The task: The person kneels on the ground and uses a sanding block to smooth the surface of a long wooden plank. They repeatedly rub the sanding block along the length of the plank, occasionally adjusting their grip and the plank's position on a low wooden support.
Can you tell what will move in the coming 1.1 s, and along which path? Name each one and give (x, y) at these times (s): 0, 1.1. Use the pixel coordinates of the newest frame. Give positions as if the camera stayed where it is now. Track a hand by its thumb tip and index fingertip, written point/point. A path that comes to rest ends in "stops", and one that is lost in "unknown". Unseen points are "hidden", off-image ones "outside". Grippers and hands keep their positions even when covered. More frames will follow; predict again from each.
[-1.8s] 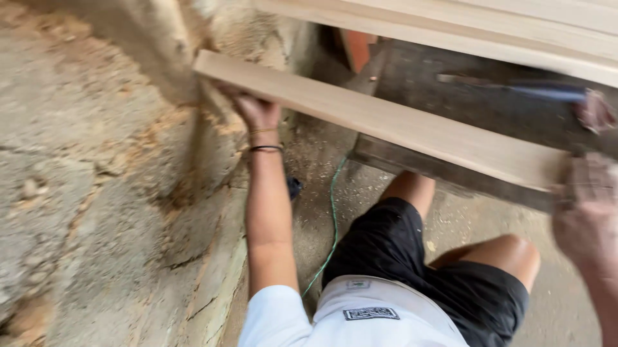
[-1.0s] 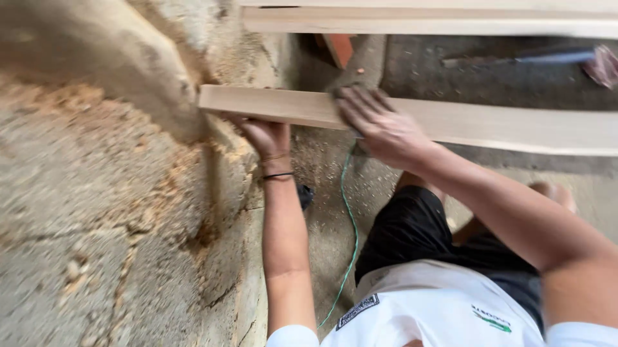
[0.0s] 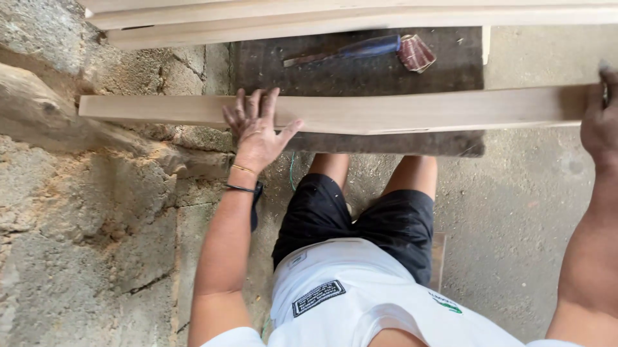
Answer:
black sanding block: (606, 85) (594, 99)
left hand: (300, 121)/(276, 89) (315, 122)/(287, 88)
right hand: (599, 84)/(603, 66) (575, 122)/(587, 91)

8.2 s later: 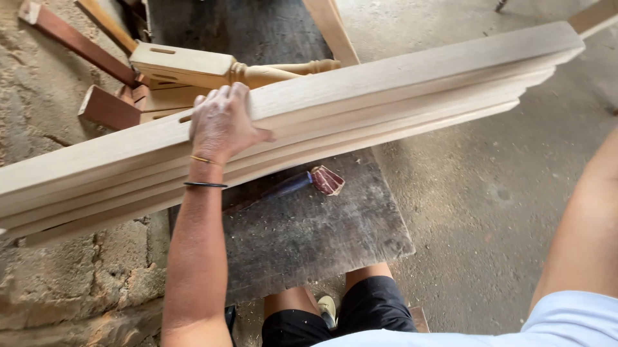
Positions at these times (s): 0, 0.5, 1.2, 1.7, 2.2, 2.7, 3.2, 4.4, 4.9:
long pale wooden plank: (285, 99) (249, 94) (280, 126) stops
long pale wooden plank: hidden hidden (494, 246) (405, 190) (293, 224) (324, 238) (328, 231) (315, 232) (350, 237)
black sanding block: hidden hidden outside (477, 316) (456, 304) (445, 305) (476, 271) (424, 215) (344, 194)
left hand: (274, 140)/(247, 98) (277, 138)/(238, 94) outside/(512, 272) (468, 295)/(433, 265) outside/(275, 305) outside/(140, 312) (118, 312)/(138, 301) (101, 296)/(107, 282) unknown

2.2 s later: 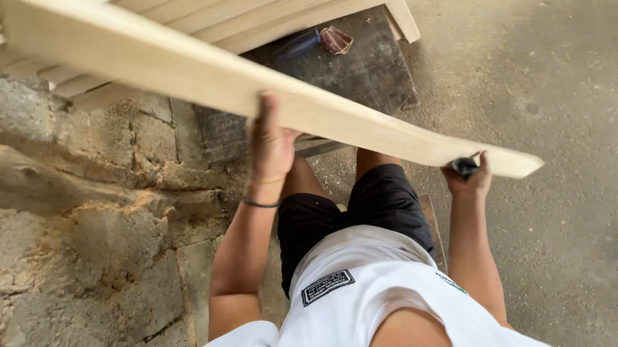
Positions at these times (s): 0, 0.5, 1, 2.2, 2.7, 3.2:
long pale wooden plank: (309, 108) (339, 115) (343, 114) (330, 114) (365, 119) (365, 119)
black sanding block: (464, 167) (449, 119) (485, 104) (437, 43) (356, 24) hidden
left hand: (268, 102)/(288, 88) (150, 145)/(176, 142) (158, 139)/(174, 146) (143, 119)/(147, 119) unknown
right hand: (483, 151)/(470, 150) (440, 100)/(450, 105) (511, 72)/(491, 79) outside/(448, 2) (366, 15)/outside outside

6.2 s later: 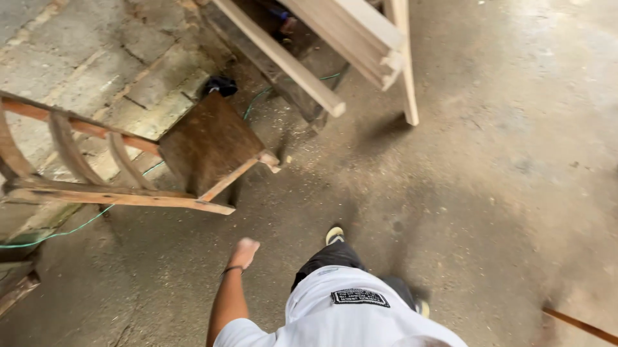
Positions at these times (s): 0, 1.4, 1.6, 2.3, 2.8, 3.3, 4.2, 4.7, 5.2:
long pale wooden plank: (256, 34) (256, 34) (256, 34) (256, 34) (256, 34) (250, 32) (247, 23) stops
left hand: (259, 245)/(256, 252) (216, 56)/(217, 59) (195, 40)/(196, 46) (196, 40)/(197, 45) outside (236, 7)/outside (226, 2)/outside stops
right hand: (599, 316)/(586, 306) outside outside outside outside outside outside outside unknown

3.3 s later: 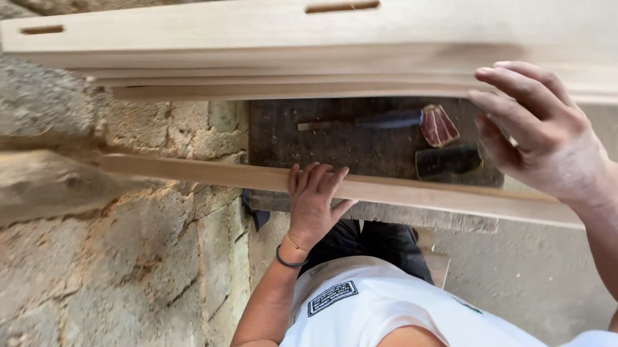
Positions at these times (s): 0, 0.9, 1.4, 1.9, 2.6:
long pale wooden plank: (372, 190) (364, 186) (356, 186) (355, 185) (360, 182)
left hand: (357, 200)/(345, 171) (357, 220)/(341, 186) (355, 219)/(335, 184) (357, 214)/(339, 183) (359, 219)/(340, 187)
right hand: (483, 116)/(473, 96) (434, 86)/(443, 86) outside unknown

